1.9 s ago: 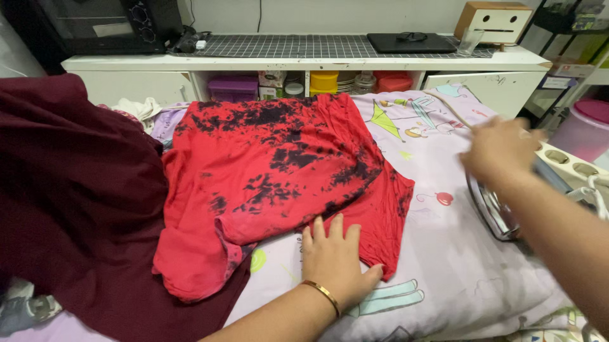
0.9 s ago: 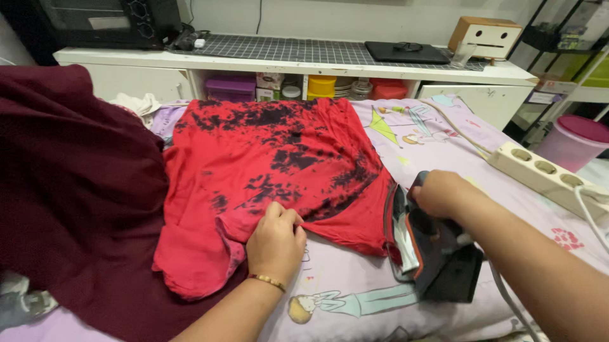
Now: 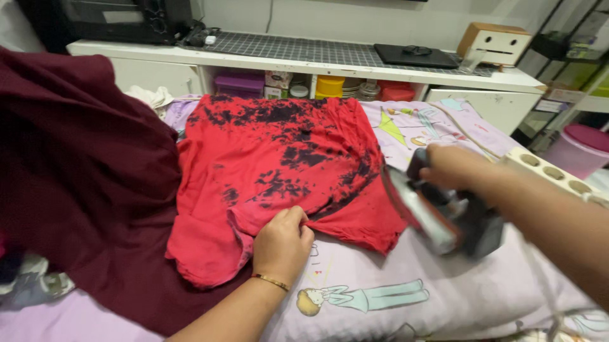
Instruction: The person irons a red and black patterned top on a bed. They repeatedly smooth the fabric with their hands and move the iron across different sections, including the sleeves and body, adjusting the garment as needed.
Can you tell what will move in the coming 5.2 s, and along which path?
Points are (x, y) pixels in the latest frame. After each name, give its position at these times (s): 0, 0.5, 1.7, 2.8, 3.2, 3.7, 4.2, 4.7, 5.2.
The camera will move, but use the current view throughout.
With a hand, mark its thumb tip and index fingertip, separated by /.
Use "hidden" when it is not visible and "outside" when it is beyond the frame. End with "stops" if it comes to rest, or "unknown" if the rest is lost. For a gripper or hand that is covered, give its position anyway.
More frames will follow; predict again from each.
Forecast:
grey and chrome clothes iron: (442, 207) (414, 188) (389, 204) (389, 204) (387, 209) (397, 213) (392, 216) (361, 227) (355, 229)
left hand: (306, 226)/(303, 222) (303, 228)/(300, 223) (298, 228)/(295, 224) (371, 310)/(383, 285) (366, 292)/(370, 278) (321, 222)/(318, 213) (304, 228)/(308, 223) (289, 232)/(286, 228) (286, 234)/(280, 232)
right hand: (425, 176)/(432, 161) (413, 184)/(401, 170) (367, 255)/(383, 258) (412, 254)/(412, 247) (394, 198)/(375, 184) (400, 198)/(391, 193) (397, 205)/(388, 196) (367, 205)/(361, 203) (364, 213)/(356, 208)

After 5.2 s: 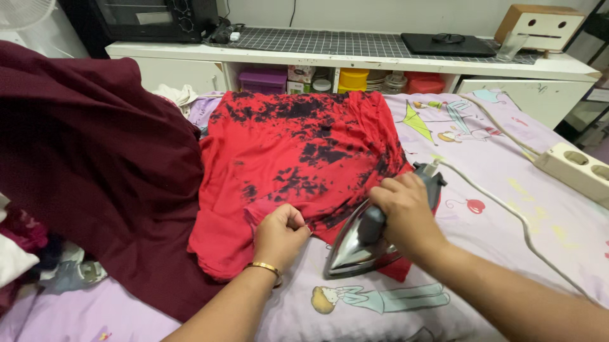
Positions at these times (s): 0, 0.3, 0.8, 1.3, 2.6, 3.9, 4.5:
grey and chrome clothes iron: (376, 228) (431, 186) (396, 227) (395, 223) (410, 203) (417, 172) (411, 184)
left hand: (305, 230)/(299, 228) (305, 230)/(300, 229) (304, 229)/(300, 228) (307, 228)/(313, 216) (298, 233)/(306, 212) (305, 190)/(305, 182) (303, 187)/(302, 182)
right hand: (386, 212)/(377, 206) (431, 183)/(427, 168) (406, 216)/(400, 209) (405, 212)/(396, 200) (416, 187)/(403, 177) (418, 156)/(409, 148) (422, 172)/(413, 165)

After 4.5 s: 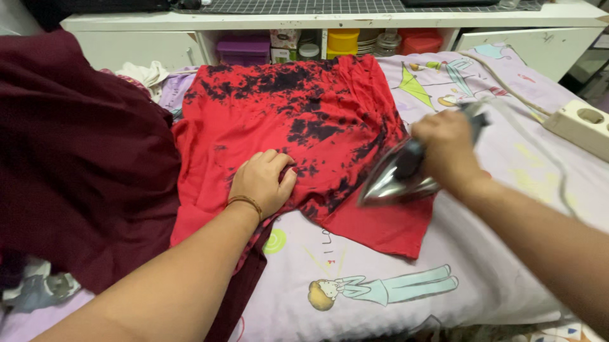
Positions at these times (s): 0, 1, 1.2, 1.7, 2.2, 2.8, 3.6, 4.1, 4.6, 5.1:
red and black patterned top: (290, 152) (284, 145) (269, 162) (274, 157) (366, 157) (352, 190) (338, 119) (350, 118) (352, 152) (354, 155)
grey and chrome clothes iron: (414, 163) (535, 134) stops
left hand: (291, 172)/(289, 166) (194, 113)/(192, 111) (183, 156)/(175, 152) (254, 197)/(219, 185) (274, 102)/(277, 107) (251, 227)/(261, 217) (248, 160)/(224, 162) (214, 150)/(222, 146) (146, 189)/(152, 200) (197, 216)/(178, 190)
right hand: (423, 145)/(414, 138) (366, 253)/(354, 251) (330, 239)/(318, 247) (368, 133)/(366, 112) (516, 185)/(528, 189) (319, 133)/(318, 103) (335, 55)/(338, 31) (422, 207)/(420, 183) (500, 201)/(503, 197) (540, 210)/(534, 194)

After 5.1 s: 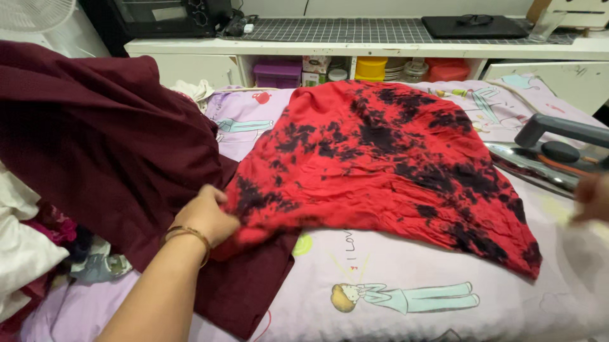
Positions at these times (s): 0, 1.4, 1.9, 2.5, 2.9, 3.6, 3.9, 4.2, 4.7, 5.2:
red and black patterned top: (381, 171) (344, 175) (357, 182) (348, 184) (348, 182) (341, 180) (340, 166) (347, 175) (340, 179) (346, 176)
grey and chrome clothes iron: (557, 155) (557, 155) (557, 155) (424, 176) (418, 258) (372, 228) (385, 190) (410, 238) (426, 171) (426, 171)
left hand: (236, 217)/(220, 193) (296, 229)/(294, 214) (282, 236)/(283, 226) (275, 258)/(278, 247) (267, 261)/(273, 252) (272, 236)/(261, 242) (291, 198)/(276, 197) (290, 206)/(262, 216) (269, 227)/(253, 218) (291, 200)/(293, 197)
right hand: (569, 237)/(562, 220) (468, 229)/(469, 208) (512, 268)/(507, 269) (407, 152)/(429, 140) (406, 240)/(430, 211) (352, 225)/(384, 199) (357, 180)/(393, 166) (386, 234)/(412, 207) (464, 160)/(489, 163) (509, 252)/(526, 260)

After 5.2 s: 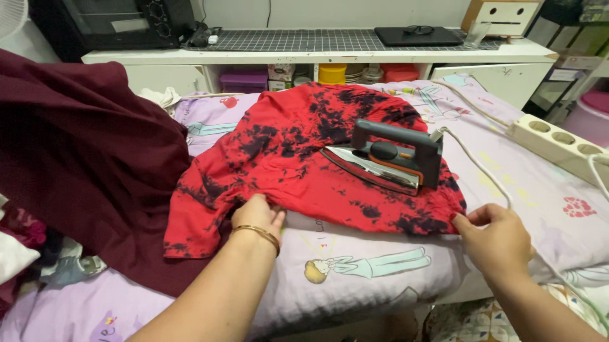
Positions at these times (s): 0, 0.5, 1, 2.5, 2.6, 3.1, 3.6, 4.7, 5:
red and black patterned top: (314, 166) (312, 167) (316, 171) (305, 166) (298, 165) (299, 160) (299, 144) (308, 168) (304, 168)
grey and chrome clothes iron: (388, 157) (388, 157) (388, 157) (354, 209) (337, 220) (309, 206) (283, 196) (428, 172) (407, 198)
left hand: (265, 192)/(266, 190) (248, 195)/(249, 198) (240, 219)/(226, 219) (252, 223)/(254, 219) (226, 207)/(223, 202) (155, 202)/(150, 212) (152, 212)/(152, 222) (150, 215)/(144, 224) (190, 199)/(176, 183)
right hand: (456, 220)/(470, 226) (452, 211)/(459, 216) (472, 238)/(489, 232) (334, 202)/(353, 180) (315, 213)/(339, 188) (279, 202)/(308, 184) (248, 192)/(278, 175) (398, 152)/(436, 154) (381, 191)/(412, 178)

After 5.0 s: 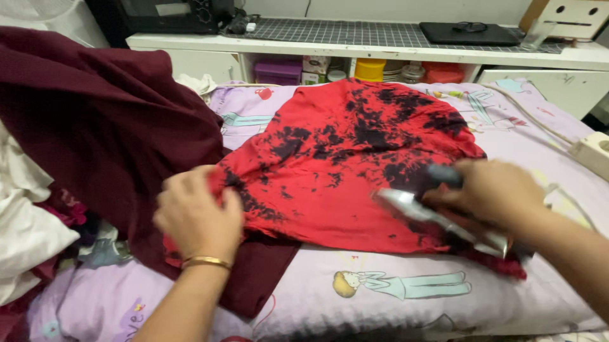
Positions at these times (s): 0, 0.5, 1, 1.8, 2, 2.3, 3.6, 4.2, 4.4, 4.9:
grey and chrome clothes iron: (452, 211) (497, 192) (445, 259) (375, 227) (340, 209) (329, 225) (447, 226) (471, 193) (418, 201) (405, 187)
left hand: (228, 193)/(216, 175) (300, 219)/(294, 211) (297, 214)/(294, 211) (253, 239)/(244, 229) (246, 236)/(244, 229) (221, 240)/(214, 233) (295, 213)/(286, 199) (291, 213)/(282, 198) (291, 214)/(282, 199) (265, 208)/(258, 195)
right hand: (428, 202)/(463, 190) (468, 168)/(517, 168) (430, 252)/(466, 227) (352, 217)/(388, 198) (316, 205)/(347, 187) (311, 229)/(333, 197) (429, 210)/(464, 197) (449, 178)/(488, 170) (403, 194)/(436, 179) (385, 180)/(413, 165)

